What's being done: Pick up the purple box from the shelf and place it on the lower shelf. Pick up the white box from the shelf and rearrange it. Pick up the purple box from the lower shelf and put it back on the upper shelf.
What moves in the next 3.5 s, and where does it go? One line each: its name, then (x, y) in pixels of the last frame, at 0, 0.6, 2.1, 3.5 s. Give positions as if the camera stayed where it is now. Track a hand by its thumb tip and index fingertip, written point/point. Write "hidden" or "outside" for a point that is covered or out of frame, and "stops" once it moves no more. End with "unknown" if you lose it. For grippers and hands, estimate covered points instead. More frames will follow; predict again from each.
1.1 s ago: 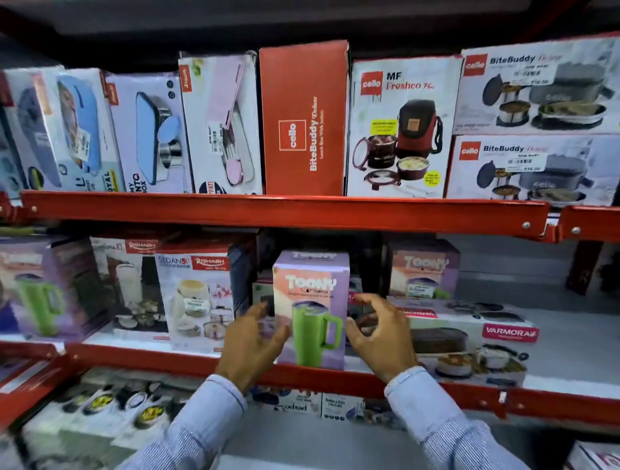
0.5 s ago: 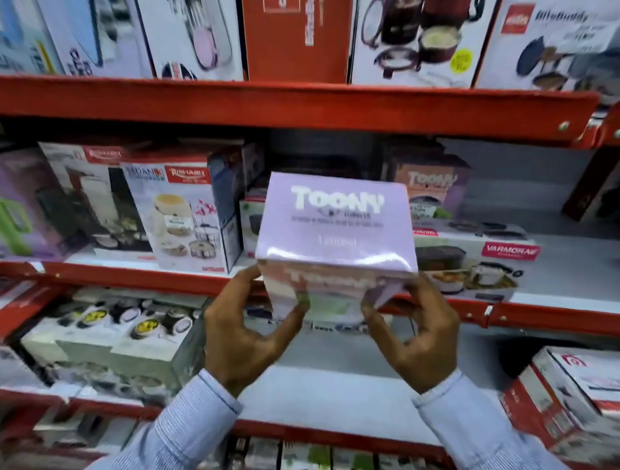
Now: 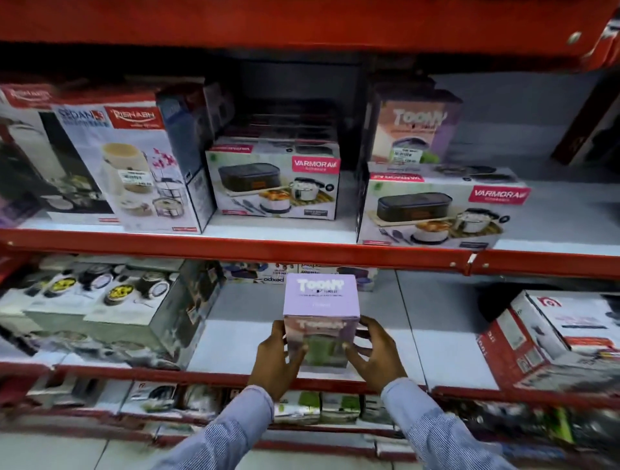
purple Toony tumbler box: (321, 323) (327, 317) (327, 317) (335, 329)
white Varmora lunch box carton: (441, 207) (441, 207) (269, 202) (265, 203)
left hand: (306, 349)/(294, 329) (307, 289)/(301, 256) (210, 217)/(196, 203) (321, 353)/(300, 319)
right hand: (343, 344)/(350, 317) (417, 296)/(425, 273) (335, 224)/(340, 201) (360, 350)/(369, 323)

